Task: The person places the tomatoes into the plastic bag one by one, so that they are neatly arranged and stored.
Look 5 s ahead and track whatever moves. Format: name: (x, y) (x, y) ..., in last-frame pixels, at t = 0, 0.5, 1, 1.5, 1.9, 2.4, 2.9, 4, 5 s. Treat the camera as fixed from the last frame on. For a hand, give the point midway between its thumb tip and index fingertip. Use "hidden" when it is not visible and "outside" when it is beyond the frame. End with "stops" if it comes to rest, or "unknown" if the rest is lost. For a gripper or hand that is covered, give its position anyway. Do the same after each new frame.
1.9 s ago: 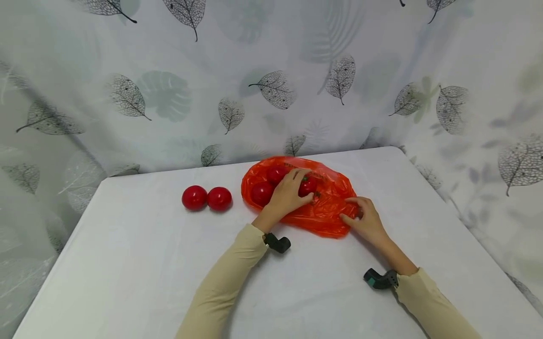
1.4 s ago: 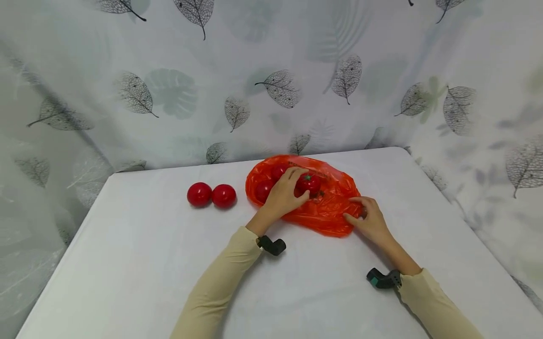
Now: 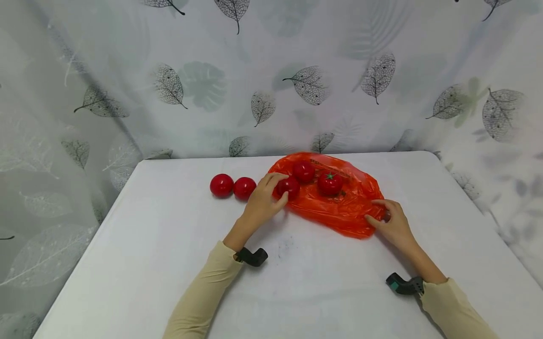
smooth red tomato: (244, 188) (244, 188) (246, 189) (246, 188) (248, 187) (254, 184) (270, 181) (310, 193) (316, 197)
left hand: (290, 186) (264, 182) (254, 185) (255, 186) (256, 184) (263, 181) (278, 178) (321, 194) (327, 197)

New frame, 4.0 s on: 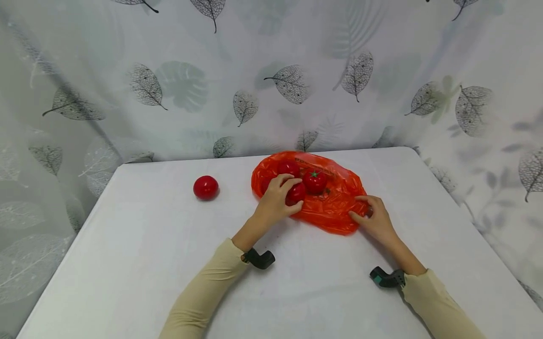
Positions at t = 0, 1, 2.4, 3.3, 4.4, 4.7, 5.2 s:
left hand: (304, 192) (311, 195) (295, 196) (246, 184) (213, 184) stops

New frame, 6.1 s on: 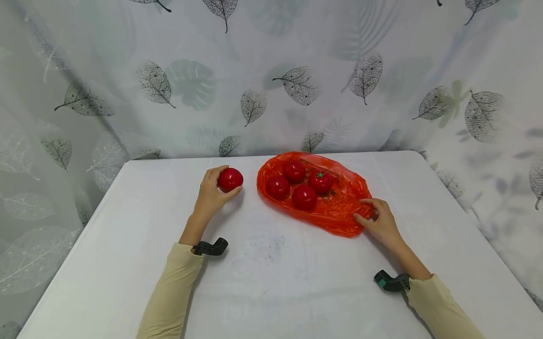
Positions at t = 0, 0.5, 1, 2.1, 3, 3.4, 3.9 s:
smooth red tomato: (230, 180) (249, 178) (273, 176) (329, 192) (340, 203) stops
left hand: (236, 177) (256, 175) (280, 174) (338, 192) (348, 202) (349, 204) (344, 205)

